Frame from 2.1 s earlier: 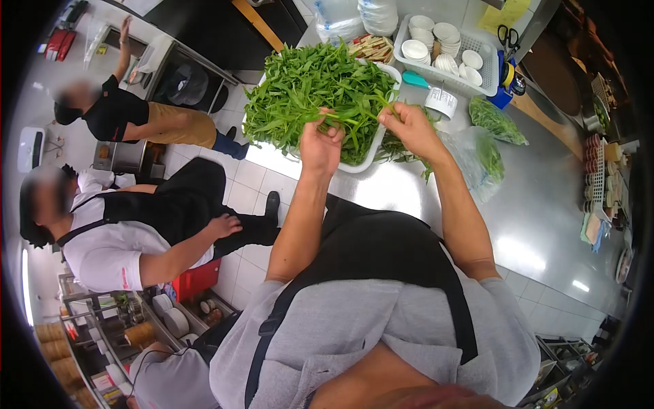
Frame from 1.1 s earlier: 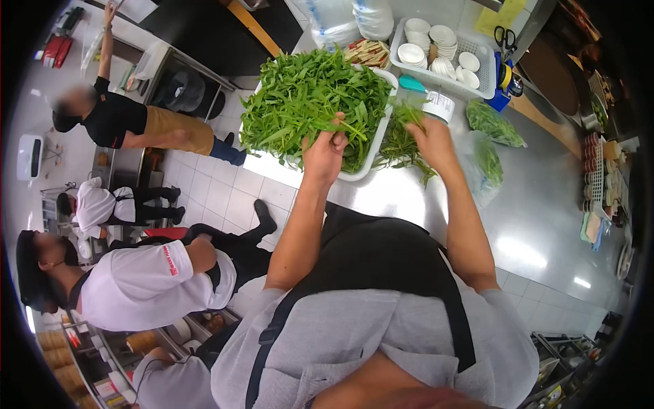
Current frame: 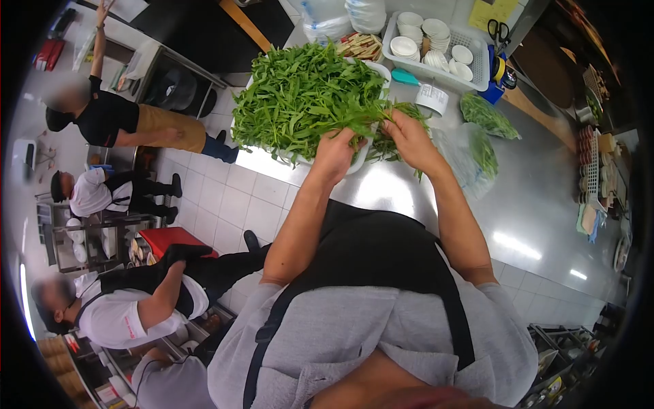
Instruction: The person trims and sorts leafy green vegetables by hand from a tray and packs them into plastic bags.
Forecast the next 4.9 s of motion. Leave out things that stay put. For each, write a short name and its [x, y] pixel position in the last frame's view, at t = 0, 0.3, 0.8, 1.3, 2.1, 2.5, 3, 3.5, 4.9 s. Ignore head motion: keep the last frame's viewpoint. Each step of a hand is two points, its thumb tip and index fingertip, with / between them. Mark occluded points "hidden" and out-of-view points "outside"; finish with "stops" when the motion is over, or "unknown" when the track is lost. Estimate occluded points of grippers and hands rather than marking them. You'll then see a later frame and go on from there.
bunch of leafy green stalks: [357, 118] [367, 120] [490, 139] [471, 154] [467, 151] [412, 143] [331, 116] [327, 131] [326, 113]
left hand: [354, 124]/[363, 115] [370, 125]/[376, 114] [425, 151]/[416, 108] [461, 140]/[463, 135] [422, 159]/[426, 146] [387, 159]/[382, 145] [341, 124]/[342, 113] [323, 125]/[332, 113] [337, 123]/[332, 111]
right hand: [384, 124]/[381, 122] [377, 139]/[375, 131] [474, 155]/[468, 149] [466, 170]/[465, 157] [451, 163]/[440, 158] [411, 157]/[405, 147] [346, 130]/[343, 110] [361, 118]/[362, 110] [359, 110]/[363, 107]

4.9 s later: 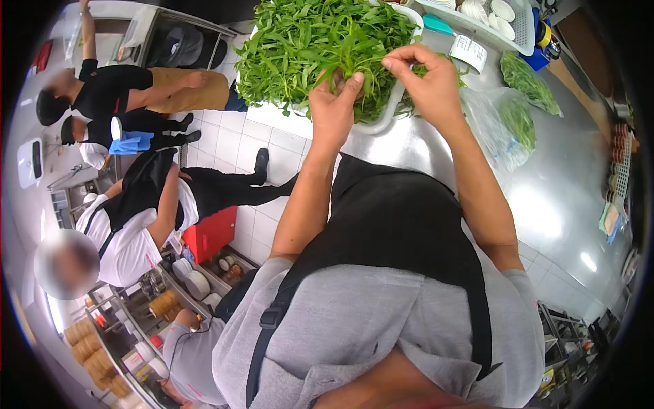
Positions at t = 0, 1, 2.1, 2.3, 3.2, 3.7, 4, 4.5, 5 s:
bunch of leafy green stalks: [345, 63] [350, 65] [258, 67] [297, 80] [335, 83] [341, 82] [316, 81] [343, 70] [341, 69]
left hand: [359, 76]/[352, 61] [372, 79]/[355, 62] [271, 62]/[280, 68] [295, 72]/[308, 89] [341, 81]/[348, 81] [338, 80]/[342, 68] [317, 89]/[319, 73] [357, 83]/[355, 71] [351, 73]/[360, 69]
right hand: [387, 63]/[392, 59] [393, 20]/[387, 25] [399, 63]/[398, 60] [401, 79]/[399, 75] [413, 44]/[410, 31] [372, 85]/[373, 78] [380, 72]/[379, 67] [371, 75]/[369, 70] [373, 74]/[370, 66]

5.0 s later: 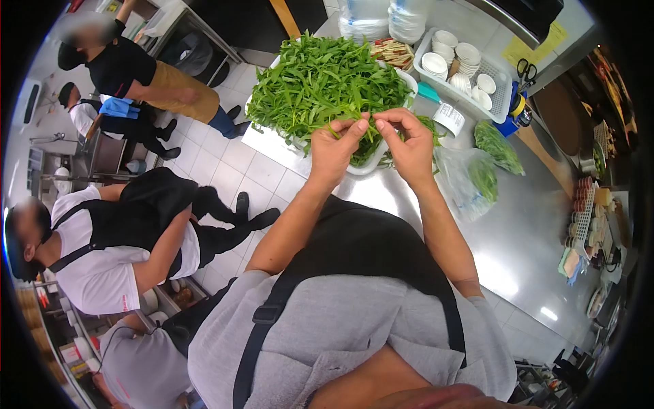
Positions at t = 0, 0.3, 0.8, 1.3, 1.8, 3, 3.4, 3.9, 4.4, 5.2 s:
bunch of leafy green stalks: [355, 116] [354, 119] [338, 116] [365, 124] [282, 123] [333, 117] [348, 117] [348, 118] [264, 106] [332, 122]
left hand: [362, 120]/[367, 119] [369, 132]/[370, 130] [349, 134]/[350, 135] [372, 129]/[372, 130] [289, 118]/[295, 114] [331, 118]/[339, 115] [355, 122]/[363, 118] [354, 116]/[356, 115] [263, 99]/[269, 91] [349, 121]/[350, 131]
right hand: [379, 124]/[378, 118] [372, 125]/[374, 120] [353, 123]/[356, 121] [390, 139]/[391, 138] [405, 140]/[405, 133] [391, 122]/[399, 121] [393, 120]/[397, 123] [369, 141]/[370, 132] [395, 129]/[397, 125] [384, 124]/[385, 115]

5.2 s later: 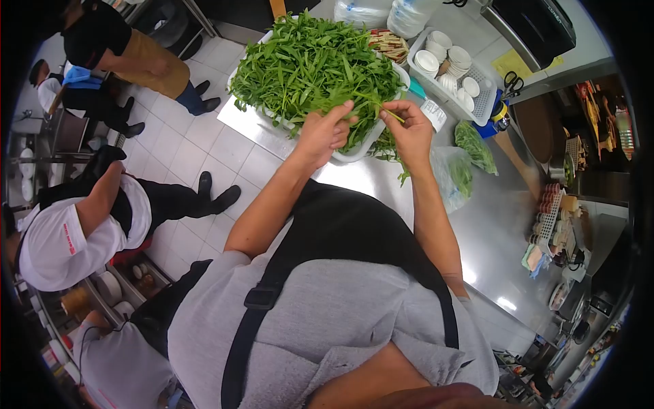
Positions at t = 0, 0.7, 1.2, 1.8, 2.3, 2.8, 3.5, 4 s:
bunch of leafy green stalks: [333, 105] [347, 115] [334, 119] [307, 109] [338, 125] [296, 101] [349, 112] [355, 108]
left hand: [351, 106]/[350, 117] [358, 114]/[360, 116] [366, 122]/[367, 116] [313, 91]/[316, 102] [358, 122]/[359, 132] [297, 87]/[306, 93] [373, 113]/[370, 109] [369, 106]/[366, 104]
right hand: [383, 114]/[385, 106] [393, 117]/[395, 110] [405, 113]/[406, 108] [387, 123]/[390, 118] [375, 122]/[374, 123] [348, 94]/[358, 100] [378, 122]/[379, 125] [394, 129]/[394, 129]

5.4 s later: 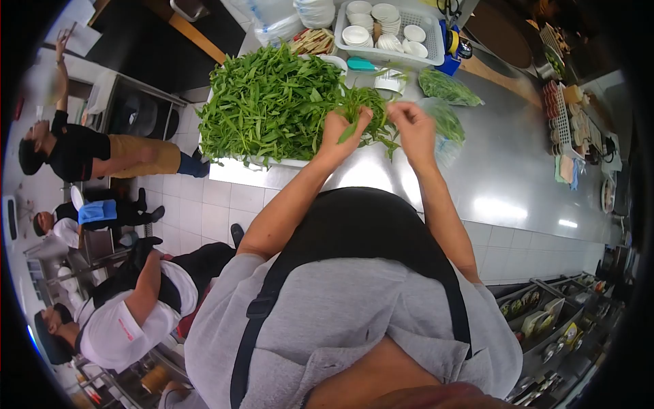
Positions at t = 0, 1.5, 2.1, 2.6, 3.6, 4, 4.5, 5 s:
white tray of leafy greens: [272, 107] [272, 107] [272, 107] [272, 107] [272, 107] [270, 109] [256, 138] [261, 122]
open clear plastic bag with greens: [443, 129] [414, 142] [407, 165] [381, 180] [387, 169] [405, 158] [385, 169] [357, 140]
bunch of leafy green stalks: [353, 112] [417, 140] [404, 170] [391, 199] hidden hidden hidden hidden
left hand: [370, 112]/[368, 115] [402, 146]/[403, 143] [429, 172]/[433, 164] [391, 186]/[394, 180] [320, 164]/[325, 161] [284, 160]/[283, 160] [218, 189]/[222, 179] [201, 154]/[189, 145]
right hand: [391, 109]/[390, 109] [434, 115]/[430, 116] [439, 137]/[433, 141] [415, 162]/[409, 159] [429, 148]/[424, 141] [448, 136]/[442, 128] [414, 137]/[409, 128] [376, 119]/[370, 115]

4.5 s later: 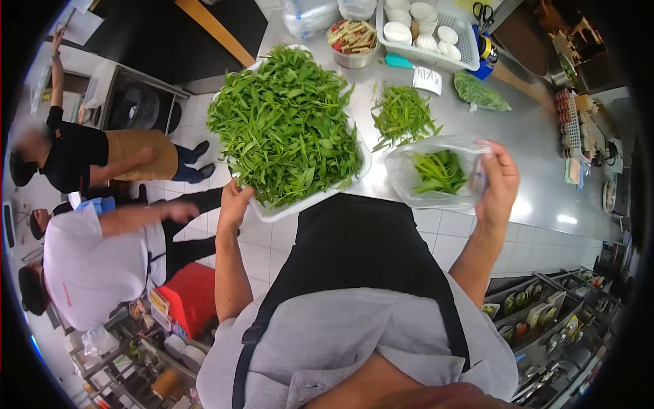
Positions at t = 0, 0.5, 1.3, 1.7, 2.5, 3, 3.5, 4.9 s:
white tray of leafy greens: [287, 133] [297, 116] [310, 115] stops
open clear plastic bag with greens: [437, 173] [403, 142] [414, 126] [414, 127] [420, 129] [413, 20] [402, 6] [383, 51]
pile of green stem trimmings: [404, 116] [404, 116] hidden hidden hidden [413, 112] [411, 116] [456, 119]
white printed paper slip: [427, 80] [427, 80] [427, 80] [427, 80] [427, 80] [427, 80] [427, 80] [446, 78]
left hand: [250, 189]/[253, 178] [234, 152]/[219, 140] [405, 96]/[399, 90] [411, 104]/[407, 103] [398, 92]/[400, 93] outside outside outside
right hand: [487, 151]/[481, 142] [441, 126]/[433, 120] [410, 139]/[421, 119] [407, 146]/[421, 116] [457, 157]/[468, 142] [394, 119]/[420, 100] [408, 94]/[415, 87] [455, 67]/[461, 65]

